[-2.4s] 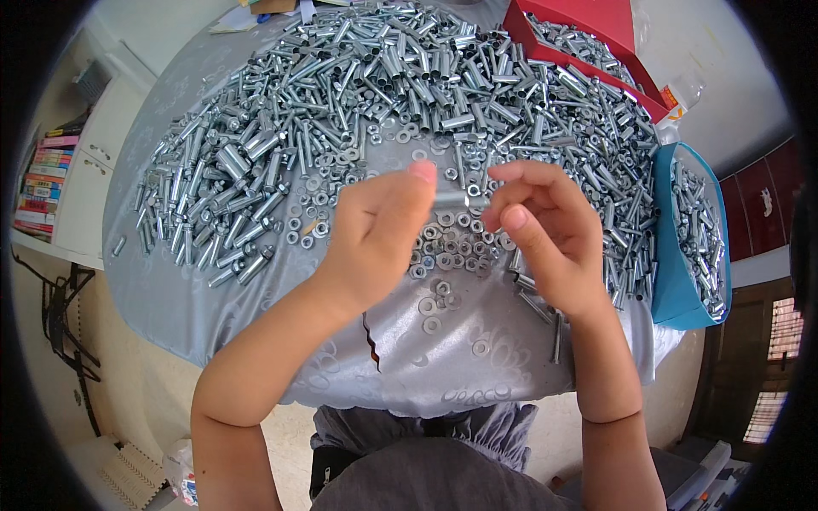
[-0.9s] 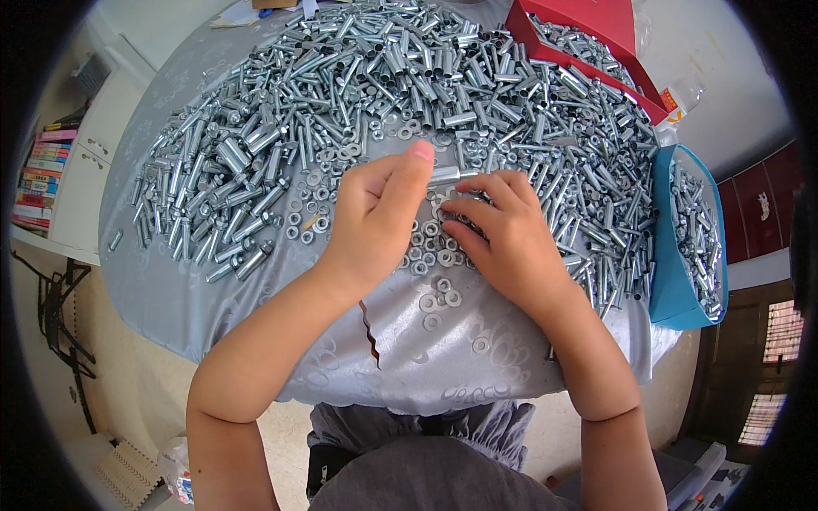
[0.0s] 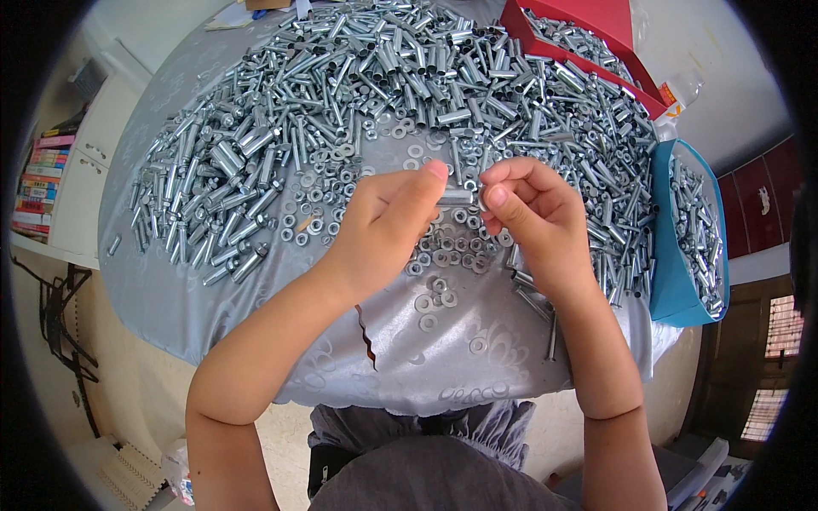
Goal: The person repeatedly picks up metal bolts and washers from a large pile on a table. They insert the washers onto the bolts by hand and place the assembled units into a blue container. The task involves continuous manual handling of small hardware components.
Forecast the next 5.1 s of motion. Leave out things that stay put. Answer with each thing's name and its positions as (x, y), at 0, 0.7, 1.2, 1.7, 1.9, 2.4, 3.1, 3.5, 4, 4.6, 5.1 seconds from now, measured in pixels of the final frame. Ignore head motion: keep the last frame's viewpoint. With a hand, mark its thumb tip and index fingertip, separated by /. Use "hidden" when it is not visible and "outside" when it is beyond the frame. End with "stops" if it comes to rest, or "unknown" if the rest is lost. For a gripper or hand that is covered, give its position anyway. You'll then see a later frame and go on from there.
sleeved metal anchor bolt: (451, 197) (454, 194) (443, 177) (442, 178) (445, 182) (454, 194) (453, 193) (456, 197) (445, 180) (445, 182) (448, 187)
flat metal washer: (481, 198) (475, 194) (463, 175) (461, 177) (465, 181) (473, 193) (472, 192) (475, 197) (463, 179) (465, 182) (468, 187)
small metal lock washer: hidden hidden hidden hidden hidden (490, 194) (486, 193) (479, 197) (467, 179) (467, 182) (472, 187)
left hand: (437, 163)/(415, 231) (437, 163)/(426, 227) (422, 147)/(403, 213) (428, 153)/(399, 209) (429, 156)/(404, 210) (440, 165)/(420, 226) (439, 163)/(417, 223) (440, 164)/(420, 226) (429, 150)/(398, 211) (431, 153)/(407, 211) (436, 156)/(409, 219)
right hand: (488, 191)/(484, 178) (485, 201)/(481, 184) (503, 219)/(498, 203) (496, 229)/(492, 213) (491, 229)/(493, 216) (498, 197)/(499, 189) (495, 191)/(488, 185) (488, 207)/(481, 181) (481, 231)/(478, 206) (488, 205)/(493, 185) (488, 200)/(480, 171)

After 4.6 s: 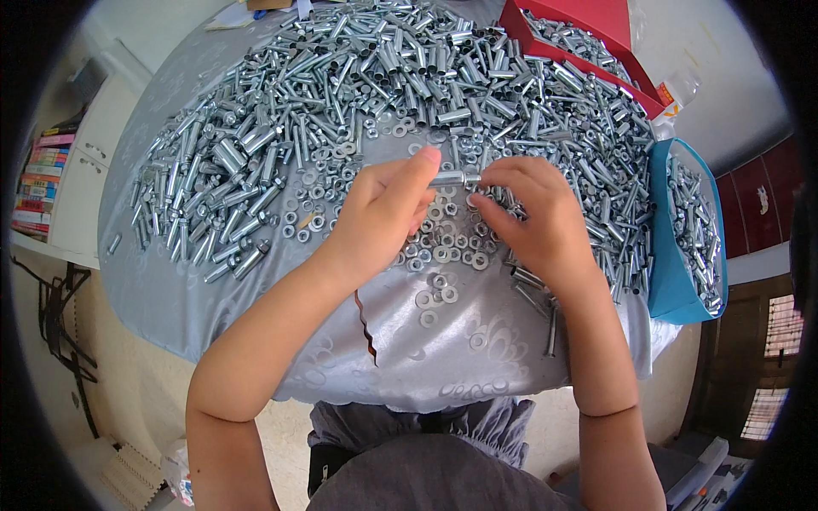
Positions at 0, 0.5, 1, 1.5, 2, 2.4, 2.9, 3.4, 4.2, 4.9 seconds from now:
sleeved metal anchor bolt: (445, 179) (448, 184) (451, 184) (449, 180) (455, 187) (457, 190) (471, 210) (465, 204) (468, 212) (466, 204)
flat metal washer: (464, 179) (467, 184) (472, 182) (470, 179) (477, 185) (478, 189) (489, 211) (485, 205) (486, 212) hidden
small metal lock washer: (467, 179) (471, 184) (476, 182) (474, 179) (480, 185) (482, 189) hidden hidden hidden hidden
metal hex nut: (477, 188) (481, 182) (486, 181) (487, 180) (492, 183) (490, 188) (498, 214) (495, 205) (496, 213) (488, 204)
left hand: (430, 150)/(407, 208) (436, 154)/(410, 216) (434, 149)/(405, 210) (434, 146)/(405, 206) (441, 150)/(421, 220) (440, 151)/(423, 224) (459, 185)/(439, 237) (451, 179)/(437, 234) (454, 179)/(436, 239) (455, 181)/(440, 233)
right hand: (487, 202)/(492, 183) (487, 197)/(479, 168) (497, 187)/(480, 167) (489, 197)/(496, 179) (493, 202)/(492, 164) (494, 201)/(487, 174) (500, 188)/(490, 235) (498, 201)/(489, 246) (493, 235)/(483, 201) (486, 222)/(476, 199)

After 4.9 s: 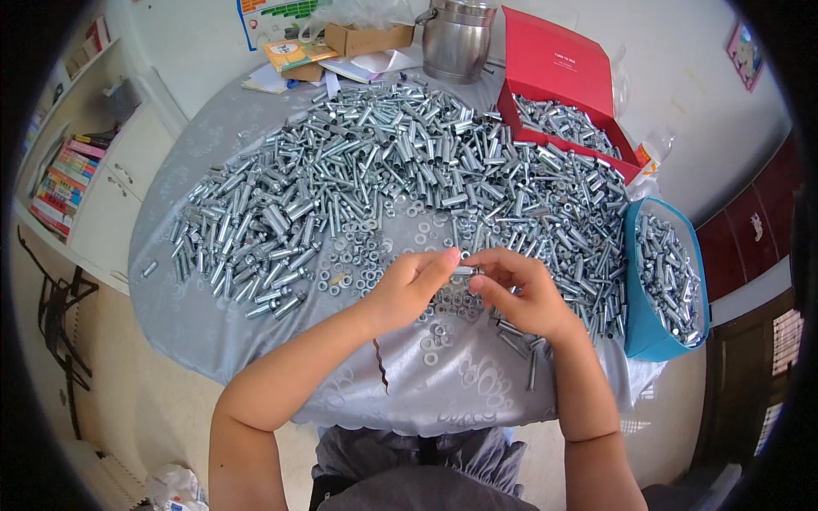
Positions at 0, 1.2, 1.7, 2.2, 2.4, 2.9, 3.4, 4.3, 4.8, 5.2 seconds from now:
sleeved metal anchor bolt: (461, 271) (460, 270) (464, 276) (464, 274) (465, 274) (465, 276) (469, 279) (471, 285) (467, 272) (456, 264)
metal hex nut: (478, 271) (476, 269) (480, 272) (484, 275) (482, 276) (484, 278) (486, 282) (488, 289) (483, 273) (474, 266)
left hand: (453, 254)/(441, 293) (453, 251)/(436, 292) (457, 259)/(443, 297) (458, 257)/(440, 297) (458, 256)/(444, 297) (459, 257)/(441, 298) (463, 261)/(445, 299) (467, 268)/(456, 305) (456, 256)/(439, 295) (446, 247)/(431, 286)
right hand: (476, 284)/(469, 267) (476, 279)/(475, 267) (472, 291)/(473, 273) (474, 293)/(474, 270) (471, 290)/(473, 263) (474, 294)/(475, 267) (476, 289)/(479, 284) (468, 316)/(471, 282) (481, 302)/(483, 277) (508, 263)/(486, 275)

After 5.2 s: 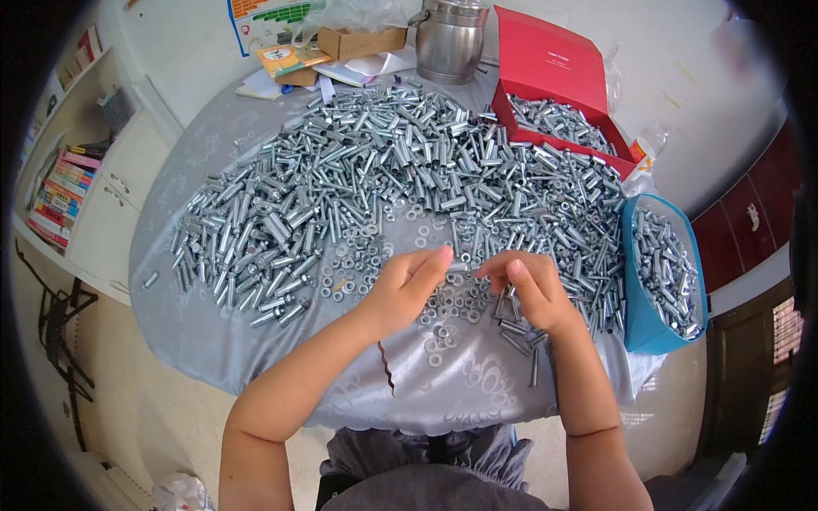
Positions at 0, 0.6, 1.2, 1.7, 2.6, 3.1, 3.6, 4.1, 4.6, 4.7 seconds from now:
sleeved metal anchor bolt: (456, 267) (454, 268) (465, 281) (470, 285) (475, 296) (252, 190) hidden hidden hidden hidden
left hand: (446, 250)/(432, 289) (443, 253)/(436, 292) (458, 266)/(443, 298) (465, 272)/(453, 298) (470, 281)/(464, 296) (239, 184)/(261, 193) (220, 177)/(258, 162) (437, 245)/(431, 224) (433, 252)/(463, 229) (431, 252)/(458, 233)
right hand: (508, 265)/(486, 276) (479, 294)/(479, 277) (480, 279)/(479, 288) (479, 277)/(483, 295) (480, 275)/(484, 299) (540, 223)/(522, 235) (561, 213)/(548, 225) (555, 213)/(550, 225) (543, 217)/(532, 231) (546, 217)/(535, 230)

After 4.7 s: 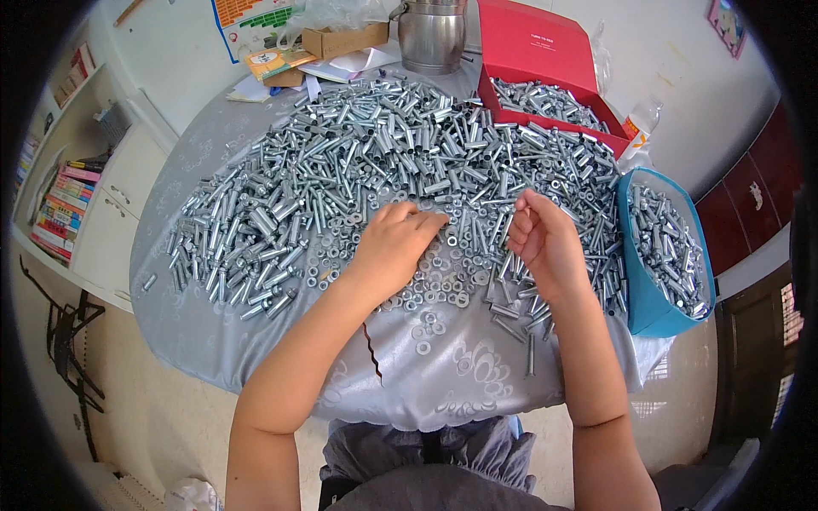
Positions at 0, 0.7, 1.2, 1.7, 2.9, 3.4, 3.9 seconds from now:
threaded metal bolt: hidden (425, 210) (421, 211) (440, 228) (440, 256) (423, 267) (403, 231)
metal anchor sleeve: hidden hidden (487, 263) (483, 219) (458, 252) (439, 262) (409, 228)
left hand: (417, 238)/(444, 216) (412, 219)/(420, 207) (412, 218)/(415, 211) (429, 235)/(430, 226) (441, 253)/(442, 233) (456, 276)/(437, 261) (388, 214)/(395, 250)
right hand: (532, 192)/(521, 206) (506, 315)/(511, 298) (490, 276)/(492, 262) (494, 228)/(496, 212) (459, 257)/(459, 253) (461, 261)/(464, 276) (465, 354)/(459, 336)

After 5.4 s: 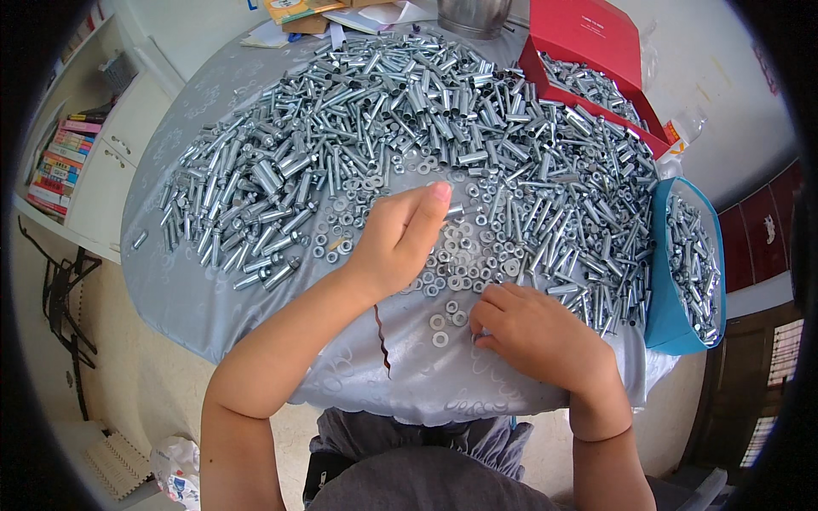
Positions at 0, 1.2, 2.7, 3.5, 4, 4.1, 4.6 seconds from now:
threaded metal bolt: (447, 212) (466, 245) (449, 235) (460, 250) (432, 211) (435, 214) (439, 218)
metal anchor sleeve: (454, 211) (473, 244) (454, 235) (465, 250) (437, 210) (440, 213) (444, 218)
flat metal washer: hidden (492, 245) (467, 236) (478, 250) (449, 210) (453, 214) (456, 219)
small metal lock washer: hidden hidden (486, 255) (482, 251) (452, 209) (455, 213) (458, 218)
left hand: (440, 189)/(425, 234) (463, 221)/(440, 259) (458, 198)/(428, 247) (468, 212)/(438, 265) (442, 178)/(410, 225) (445, 180)/(410, 228) (449, 187)/(417, 231)
right hand: (485, 342)/(489, 327) (499, 244)/(500, 230) (491, 266)/(495, 249) (480, 263)/(488, 244) (488, 310)/(466, 300) (484, 309)/(461, 301) (494, 276)/(489, 251)

